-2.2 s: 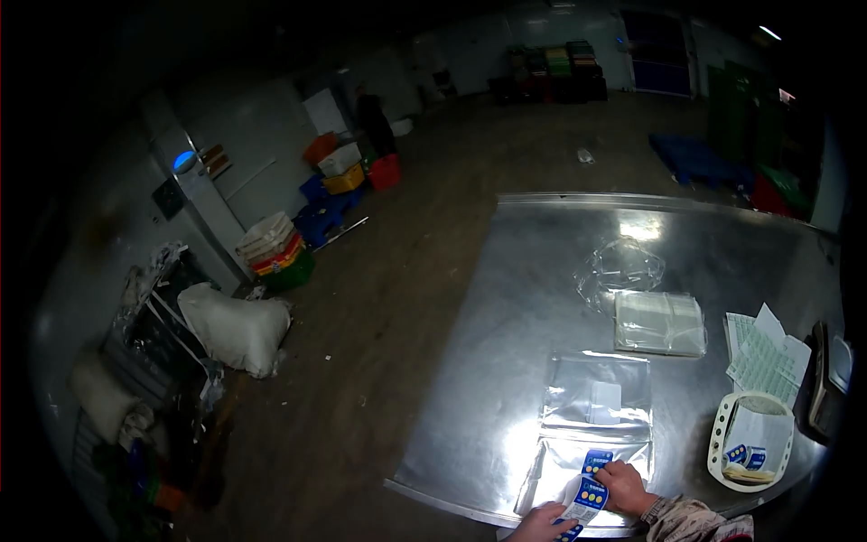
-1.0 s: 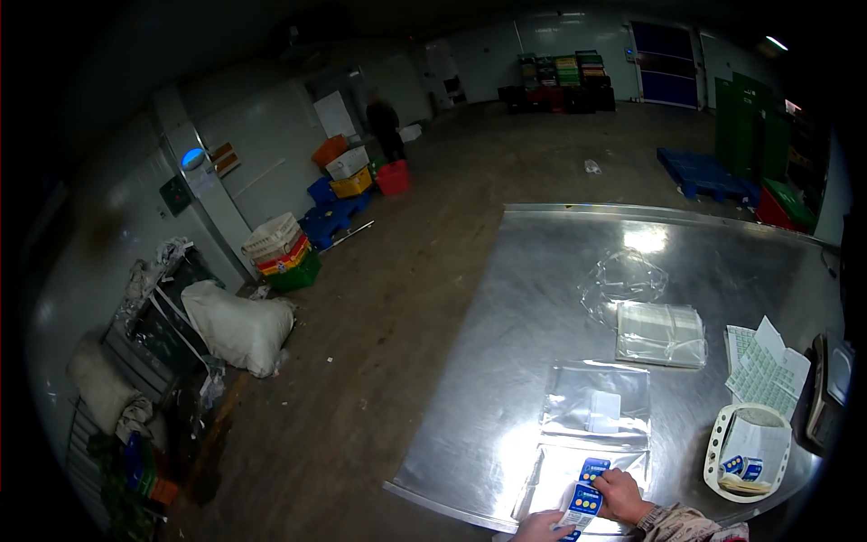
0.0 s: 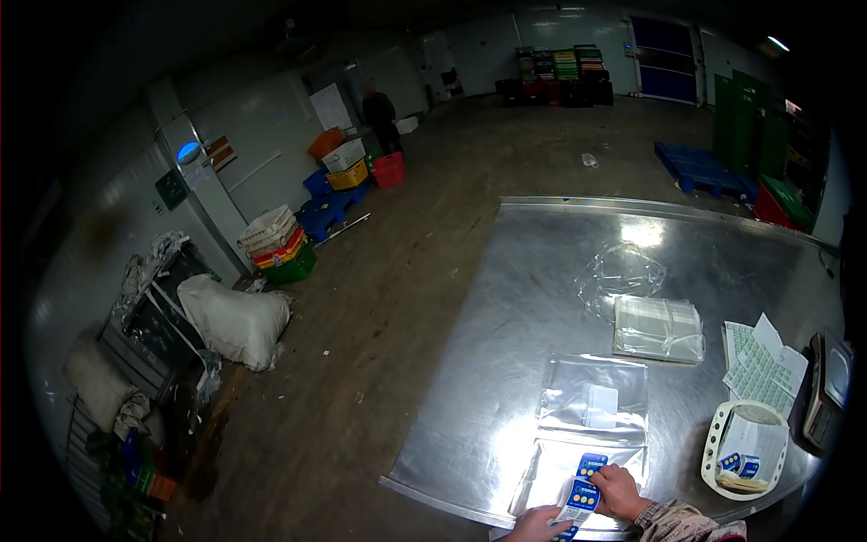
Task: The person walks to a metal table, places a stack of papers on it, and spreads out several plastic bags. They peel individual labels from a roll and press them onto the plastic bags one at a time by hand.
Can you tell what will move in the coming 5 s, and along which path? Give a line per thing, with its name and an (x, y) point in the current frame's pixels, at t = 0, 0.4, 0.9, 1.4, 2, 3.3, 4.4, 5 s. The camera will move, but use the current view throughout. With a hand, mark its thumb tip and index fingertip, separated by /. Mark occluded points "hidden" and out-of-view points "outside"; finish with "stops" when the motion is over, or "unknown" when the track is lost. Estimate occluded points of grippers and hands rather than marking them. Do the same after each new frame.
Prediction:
strip of blue labels: (577, 508) (578, 507) (578, 507) (579, 505) (579, 506) (578, 510) (575, 510) (607, 522)
left hand: (570, 526)/(566, 515) (570, 526)/(566, 514) (570, 525)/(568, 515) (571, 523)/(563, 511) (569, 522)/(562, 513) (573, 524)/(568, 514) (570, 526)/(569, 516) (589, 539)/(585, 533)

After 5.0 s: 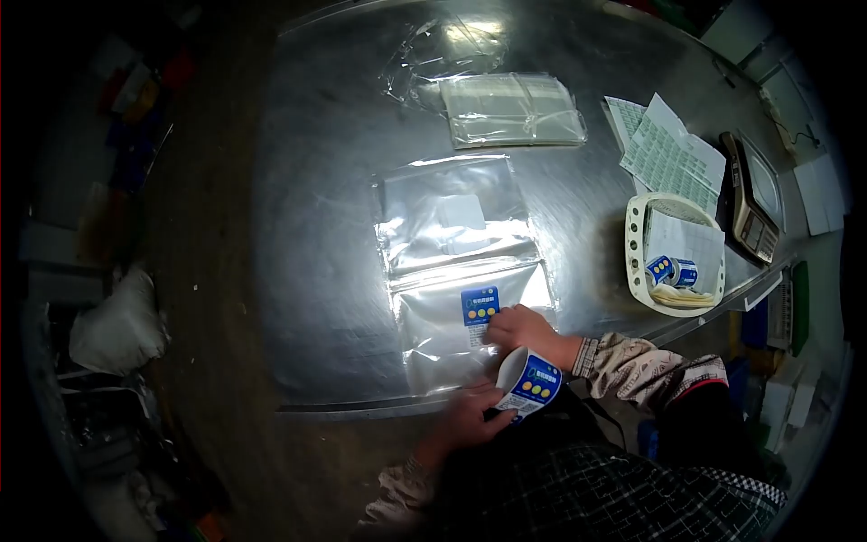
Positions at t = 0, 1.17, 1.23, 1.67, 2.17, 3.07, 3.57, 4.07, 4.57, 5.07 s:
strip of blue labels: (528, 385) (486, 359) (487, 355) (486, 348) (489, 339) (490, 356) (493, 361) (492, 375) (512, 404) (491, 387)
blue and white label: (481, 314) (464, 219) stops
clear plastic bag: (473, 328) (449, 208) stops
blue and white label: hidden hidden hidden hidden hidden hidden (495, 342) (494, 344) (504, 268) (479, 311)
left hand: (516, 414)/(508, 405) (483, 372)/(475, 355) (483, 373)/(477, 358) (483, 370)/(479, 353) (482, 367)/(478, 348) (484, 368)/(481, 348) (483, 366)/(480, 348) (498, 385)/(494, 363) (511, 437)/(500, 423) (489, 409)/(483, 392)
right hand: (499, 349)/(497, 345) (491, 354)/(483, 342) (491, 347)/(485, 334) (486, 349)/(480, 339) (482, 356)/(477, 341) (494, 357)/(488, 342) (502, 365)/(492, 349) (507, 349)/(508, 340) (509, 282)/(515, 267) (478, 322)/(486, 288)

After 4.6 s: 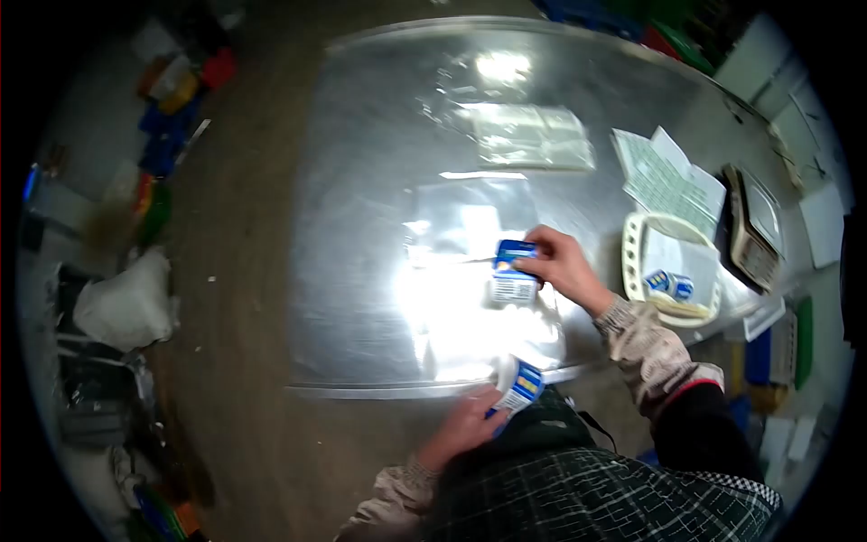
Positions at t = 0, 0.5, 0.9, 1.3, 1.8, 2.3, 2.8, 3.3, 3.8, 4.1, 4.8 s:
strip of blue labels: (516, 388) (496, 373) (503, 368) (521, 386) (493, 362) (489, 363) (500, 397) (513, 387) (497, 349) (485, 362) (495, 394)
blue and white label: (515, 270) (490, 310) (481, 224) (481, 224) (481, 224) (481, 224) (481, 224) (481, 224) hidden hidden hidden
clear plastic bag: (485, 322) (485, 322) (485, 322) (485, 321) (473, 217) (473, 217) (473, 217) (473, 217) hidden hidden hidden
blue and white label: hidden (501, 368) (511, 374) (523, 381) (494, 355) (490, 359) (492, 291) (477, 228) stops
clear plastic bag: hidden hidden hidden hidden (492, 310) (492, 310) (492, 310) (483, 313) (473, 223) stops
blue and white label: hidden hidden hidden hidden hidden hidden (503, 385) (512, 381) (501, 338) (490, 342) (489, 306)
left hand: (513, 419)/(504, 407) (493, 394)/(489, 379) (490, 389)/(488, 372) (509, 410)/(513, 383) (493, 375)/(490, 364) (494, 371)/(484, 352) (500, 409)/(501, 407) (503, 406)/(497, 395) (496, 362)/(479, 348) (484, 366)/(482, 352) (491, 408)/(490, 403)
right hand: (519, 270)/(525, 258) (489, 312)/(498, 283) (538, 362)/(500, 352) (511, 338)/(514, 332) (501, 329)/(496, 310) (499, 359)/(493, 349) (493, 282)/(498, 268) (501, 347)/(500, 333) (524, 219)/(521, 227) (490, 333)/(487, 323) (492, 310)/(492, 274)

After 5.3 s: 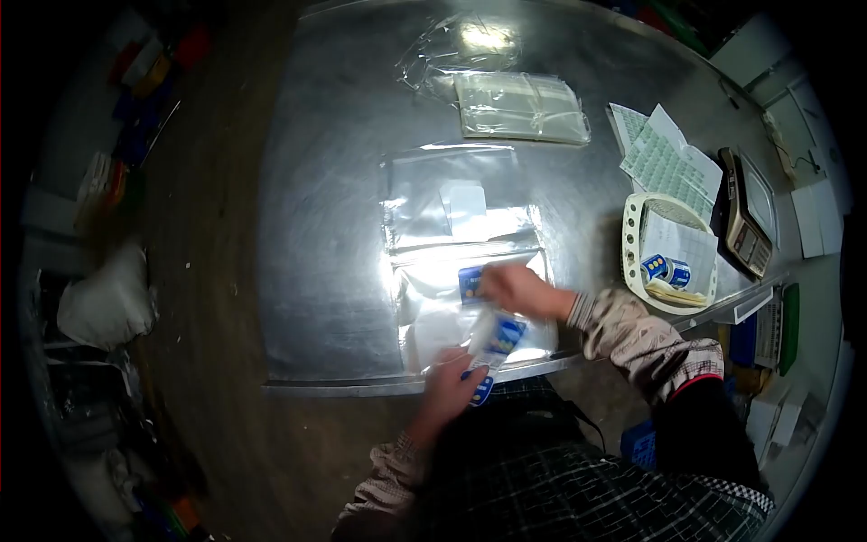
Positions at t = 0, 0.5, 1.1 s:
strip of blue labels: (492, 350) (484, 356) (468, 393)
blue and white label: (473, 289) (469, 209) (469, 209)
clear plastic bag: (467, 312) (461, 198) (461, 198)
blue and white label: (500, 337) (485, 343) (483, 294)
left hand: (484, 368)/(480, 357) (480, 357)/(475, 347) (482, 412)/(476, 401)
right hand: (489, 273)/(492, 275) (484, 342)/(485, 330) (491, 324)/(486, 291)

